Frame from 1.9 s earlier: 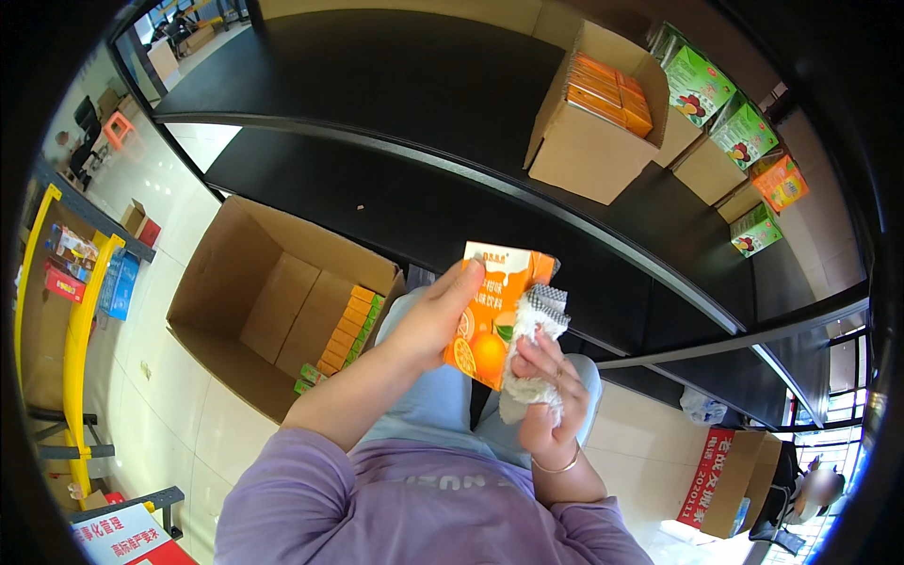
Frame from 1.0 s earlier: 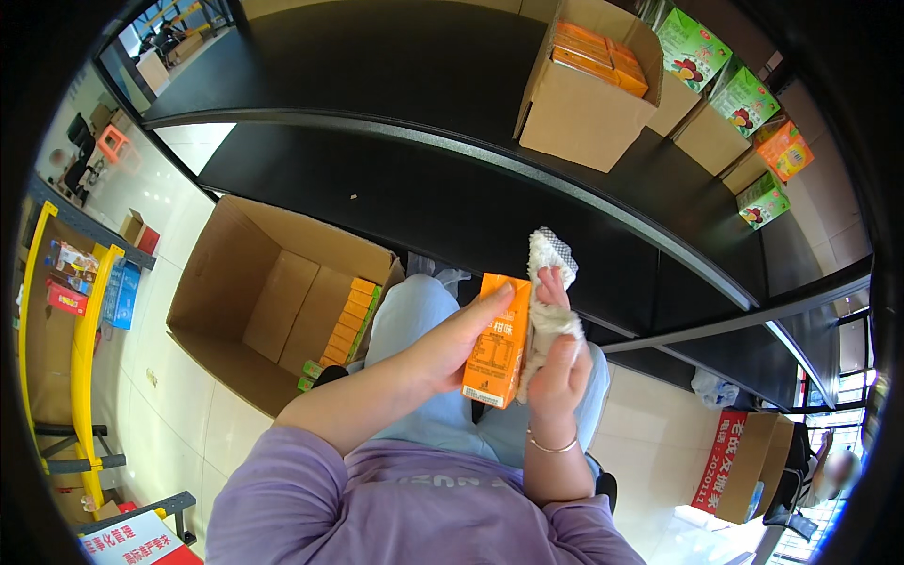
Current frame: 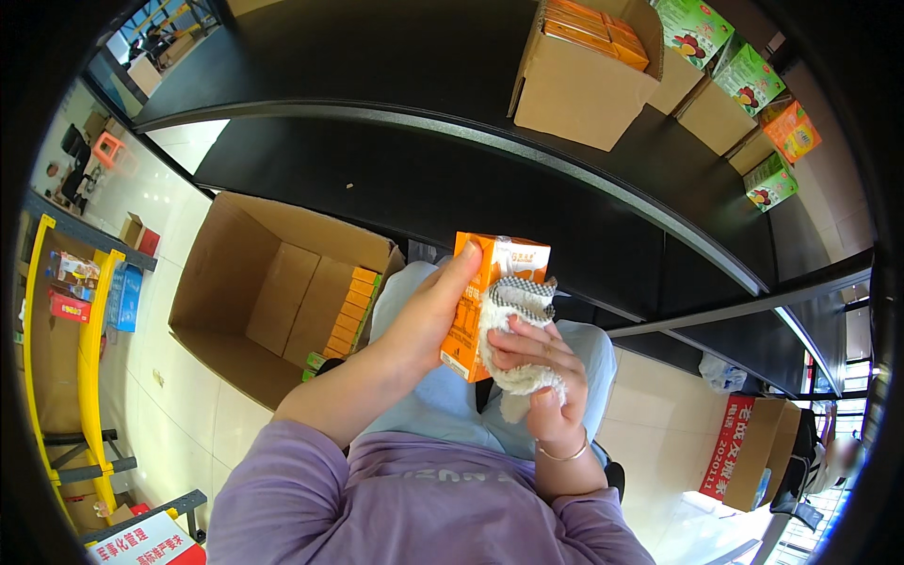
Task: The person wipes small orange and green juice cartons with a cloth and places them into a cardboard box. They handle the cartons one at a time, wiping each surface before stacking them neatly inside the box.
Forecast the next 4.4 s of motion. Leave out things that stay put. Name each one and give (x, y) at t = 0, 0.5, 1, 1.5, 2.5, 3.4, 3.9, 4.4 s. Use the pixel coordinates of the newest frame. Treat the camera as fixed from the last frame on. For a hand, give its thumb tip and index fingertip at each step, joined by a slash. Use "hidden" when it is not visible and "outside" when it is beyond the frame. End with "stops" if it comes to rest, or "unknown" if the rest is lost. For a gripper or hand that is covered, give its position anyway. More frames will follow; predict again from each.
orange juice carton: (490, 304) (492, 320) (504, 311) (476, 296) (467, 299) (505, 304) (491, 308) (462, 311)
white cloth with checkered edge: (520, 339) (547, 300) (549, 306) (517, 342) (520, 359) (531, 353) (519, 349) (483, 360)
left hand: (455, 240)/(517, 253) (482, 259)/(519, 270) (505, 278)/(514, 258) (453, 250)/(491, 244) (405, 247)/(472, 240) (473, 259)/(493, 244) (500, 306)/(508, 252) (421, 247)/(498, 255)
right hand: (533, 387)/(496, 362) (535, 348)/(526, 302) (569, 315)/(579, 259) (509, 370)/(515, 317) (506, 390)/(509, 345) (519, 378)/(540, 315) (500, 382)/(514, 312) (458, 413)/(456, 392)

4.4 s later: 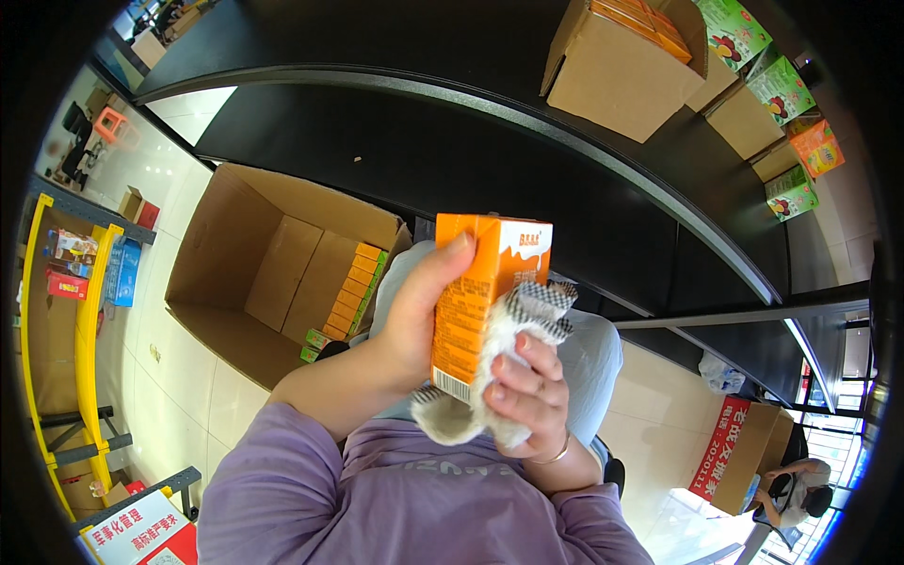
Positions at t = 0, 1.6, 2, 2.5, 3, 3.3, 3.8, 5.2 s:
orange juice carton: (484, 304) (508, 325) (516, 315) (534, 326) (537, 330) (537, 327) (538, 322) (572, 301)
white cloth with checkered edge: (501, 356) (570, 328) (556, 323) (565, 330) (574, 337) (573, 340) (572, 344) (581, 361)
left hand: (443, 231)/(524, 243) (518, 265)/(538, 258) (523, 263)/(523, 249) (531, 298)/(532, 255) (539, 340)/(540, 256) (539, 337)/(542, 253) (538, 340)/(539, 249) (550, 358)/(581, 270)
right hand: (471, 411)/(473, 391) (568, 319)/(572, 290) (542, 341)/(545, 279) (564, 354)/(559, 278) (564, 365)/(565, 282) (561, 359)/(563, 279) (546, 362)/(560, 286) (547, 347)/(583, 308)

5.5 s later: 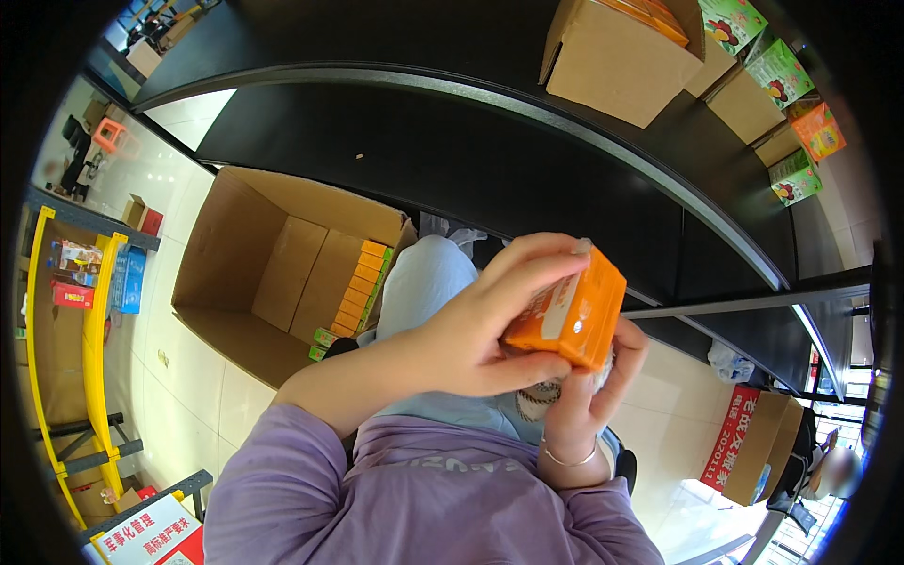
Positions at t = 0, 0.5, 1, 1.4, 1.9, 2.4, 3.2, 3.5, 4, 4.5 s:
orange juice carton: (568, 311) (526, 376) (501, 396) (512, 393) (580, 347) (585, 331) (654, 259) (756, 78) outside (691, 4)
white cloth with checkered edge: (544, 393) (553, 436) (550, 459) (574, 426) (567, 401) (600, 382) (689, 329) (801, 200) (746, 56) (718, 102)
left hand: (558, 371)/(586, 255) (424, 443)/(558, 314) (375, 426)/(539, 356) (406, 419)/(556, 364) (523, 389)/(565, 295) (545, 363)/(563, 279) (606, 310)/(632, 185) (724, 99)/(711, 0) unknown
right hand: (557, 367)/(607, 316) (529, 448)/(593, 356) (518, 461)/(550, 407) (522, 448)/(569, 361) (572, 411)/(619, 333) (597, 380)/(638, 299) (648, 335)/(691, 254) (775, 161)/(800, 103) (718, 15)/(753, 16) (710, 63)/(720, 29)

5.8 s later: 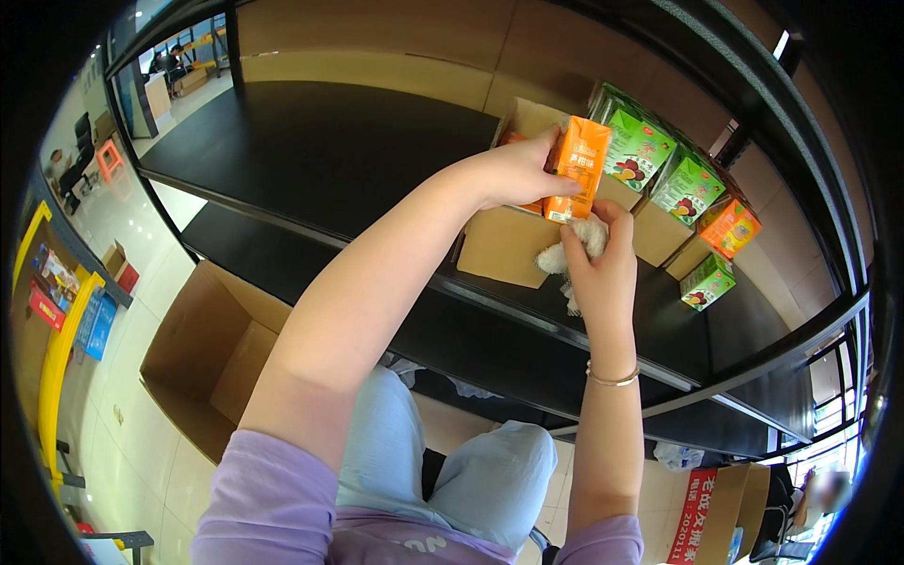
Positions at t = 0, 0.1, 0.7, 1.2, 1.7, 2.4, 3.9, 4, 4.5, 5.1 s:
orange juice carton: (576, 169) (577, 170) (573, 169) (574, 171) (580, 171) (575, 175) (566, 209) stops
white cloth with checkered edge: (576, 249) (578, 254) (569, 264) (575, 260) (579, 259) (587, 247) (583, 250) (583, 249) (610, 253) (614, 262)
left hand: (579, 191)/(573, 149) (580, 190)/(575, 151) (579, 188)/(572, 157) (582, 197)/(572, 153) (578, 197)/(576, 150) (584, 149)/(589, 118) (563, 208)/(577, 198) (561, 197)/(572, 194) (565, 171)/(570, 170) (460, 176)/(471, 172)
right hand: (570, 232)/(596, 205) (571, 242)/(590, 212) (569, 260)/(579, 222) (574, 254)/(587, 223) (575, 251)/(585, 225) (579, 231)/(610, 183) (583, 231)/(585, 221) (581, 231)/(584, 221) (610, 245)/(633, 225) (542, 246)/(576, 214)

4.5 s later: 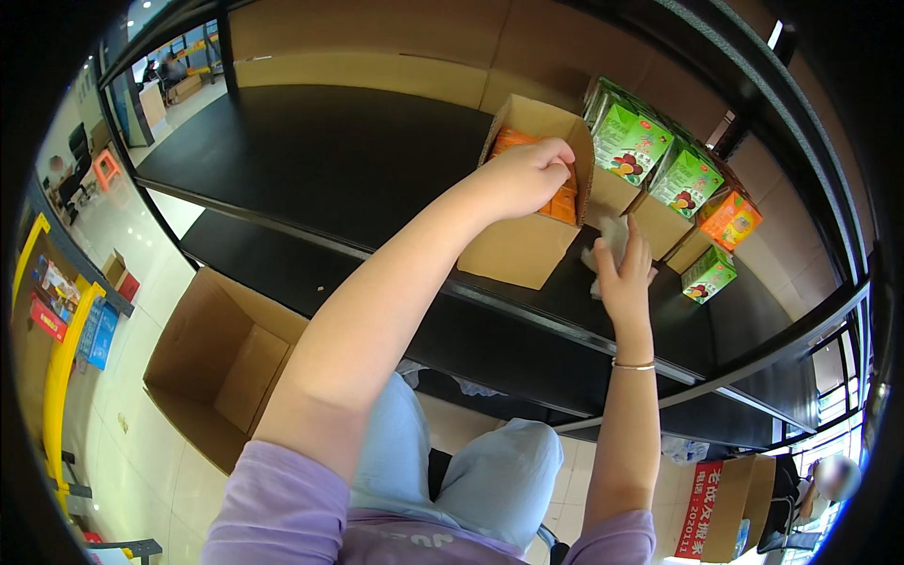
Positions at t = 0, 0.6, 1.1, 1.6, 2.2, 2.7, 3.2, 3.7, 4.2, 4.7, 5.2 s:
left hand: (559, 167)/(565, 165) (454, 175)/(465, 171) (473, 196)/(478, 185) (309, 379)/(317, 374) (310, 490)/(307, 499) (316, 491)/(313, 502) (334, 491)/(326, 484) (335, 501)/(324, 479) (332, 499)/(322, 479) (294, 454)/(298, 462) (303, 452)/(290, 465)
right hand: (607, 240)/(630, 219) (538, 243)/(572, 210) (569, 242)/(582, 214) (573, 284)/(593, 252) (384, 398)/(379, 381) (335, 414)/(341, 406) (369, 405)/(375, 399) (366, 410)/(374, 405) (360, 393)/(366, 390) (319, 421)/(317, 413) (322, 436)/(325, 429)

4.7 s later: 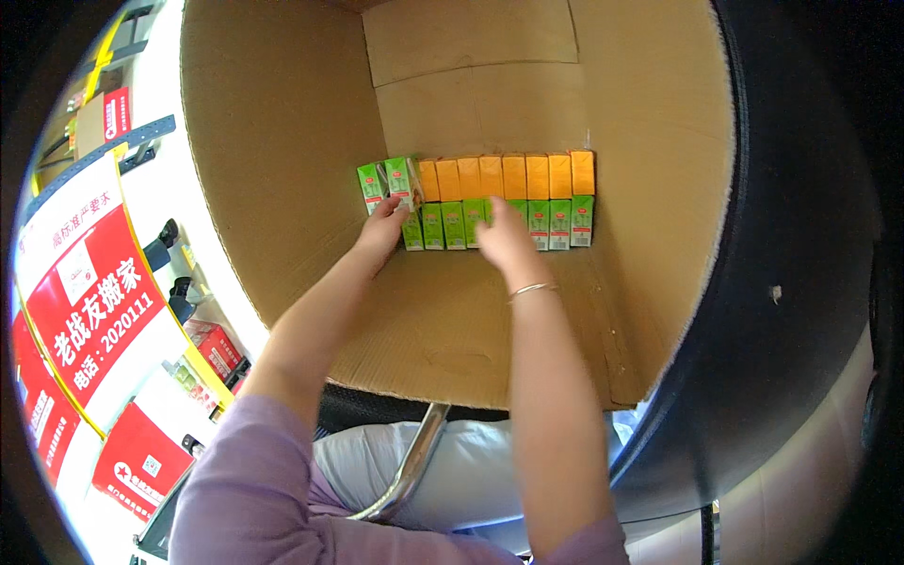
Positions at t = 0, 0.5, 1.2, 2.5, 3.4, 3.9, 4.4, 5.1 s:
green juice carton: (403, 184) (407, 179) (502, 230) (511, 239) (525, 250) (528, 246) (510, 247) hidden
green juice carton: (373, 186) (373, 186) (373, 186) (474, 175) (559, 216) (550, 227) (537, 231) outside
left hand: (405, 207)/(402, 204) (424, 192)/(392, 179) (501, 206)/(503, 192) (461, 181)/(437, 154) (540, 238)/(539, 210) (537, 254)/(539, 228) (500, 188)/(538, 199) outside/(680, 519)
right hand: (487, 225)/(499, 201) (466, 235)/(483, 215) (507, 229)/(530, 223) (513, 230)/(526, 229) (561, 218)/(544, 223) (545, 220)/(540, 230) (520, 272)/(571, 215) (535, 547)/(659, 544)

